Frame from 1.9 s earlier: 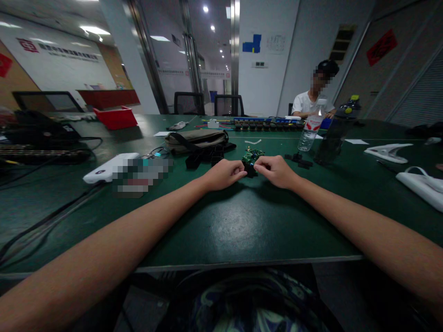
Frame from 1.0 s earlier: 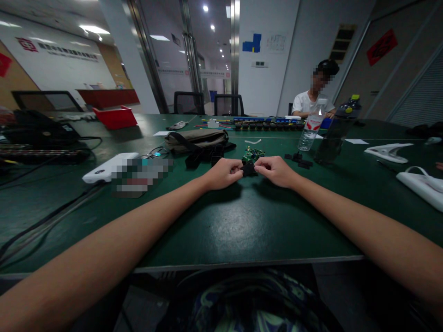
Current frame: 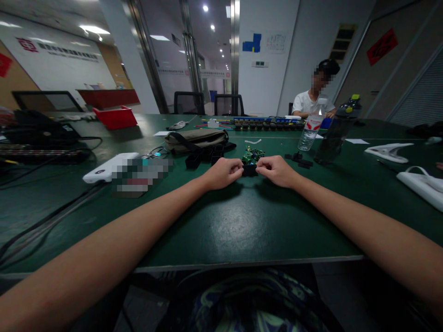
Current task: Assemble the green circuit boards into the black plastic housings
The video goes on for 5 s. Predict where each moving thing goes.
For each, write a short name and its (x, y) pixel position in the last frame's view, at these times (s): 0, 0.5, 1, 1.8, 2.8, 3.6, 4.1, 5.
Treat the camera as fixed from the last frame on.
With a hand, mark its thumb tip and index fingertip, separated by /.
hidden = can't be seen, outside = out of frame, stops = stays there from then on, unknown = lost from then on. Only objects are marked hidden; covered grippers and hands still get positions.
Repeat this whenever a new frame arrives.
left hand: (243, 172)/(240, 175) (243, 171)/(240, 175) (242, 172)/(240, 175) (241, 170)/(239, 176) (241, 171)/(240, 172) (246, 176)/(241, 167) stops
right hand: (256, 169)/(260, 174) (256, 170)/(260, 174) (256, 172)/(259, 176) (255, 170)/(258, 175) (255, 169)/(257, 175) (255, 167)/(258, 175) (253, 178)/(252, 165) (252, 176)/(250, 168)

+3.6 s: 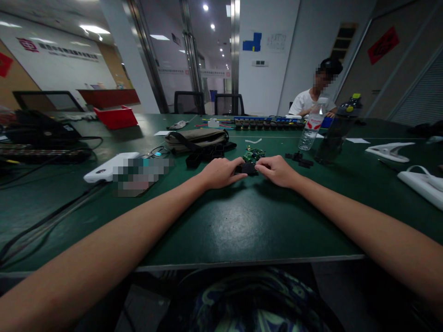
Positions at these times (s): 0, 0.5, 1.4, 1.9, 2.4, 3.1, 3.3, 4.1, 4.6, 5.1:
right hand: (255, 167)/(258, 175) (253, 177)/(253, 165) (253, 176)/(250, 167) stops

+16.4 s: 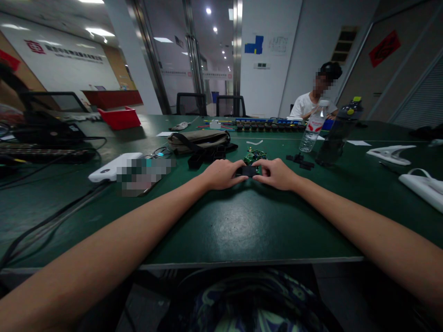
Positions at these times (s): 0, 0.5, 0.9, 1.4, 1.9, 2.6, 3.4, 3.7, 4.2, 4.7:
right hand: (253, 179)/(250, 171) (253, 180)/(251, 172) (253, 180)/(252, 173) (254, 180)/(252, 172) (254, 179)/(251, 170) (253, 177)/(251, 170) (253, 178)/(251, 171) (253, 177)/(251, 171) (255, 169)/(253, 173) (255, 169)/(257, 176)

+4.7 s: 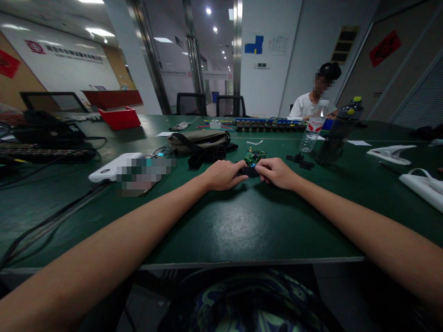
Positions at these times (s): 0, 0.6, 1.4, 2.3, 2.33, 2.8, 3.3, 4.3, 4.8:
right hand: (256, 169)/(257, 176) (255, 170)/(260, 179) (255, 169)/(259, 177) (255, 172)/(257, 176) (255, 172)/(257, 176) (255, 171)/(259, 177) (253, 173)/(251, 170) (252, 179)/(248, 170) (252, 179)/(248, 171)

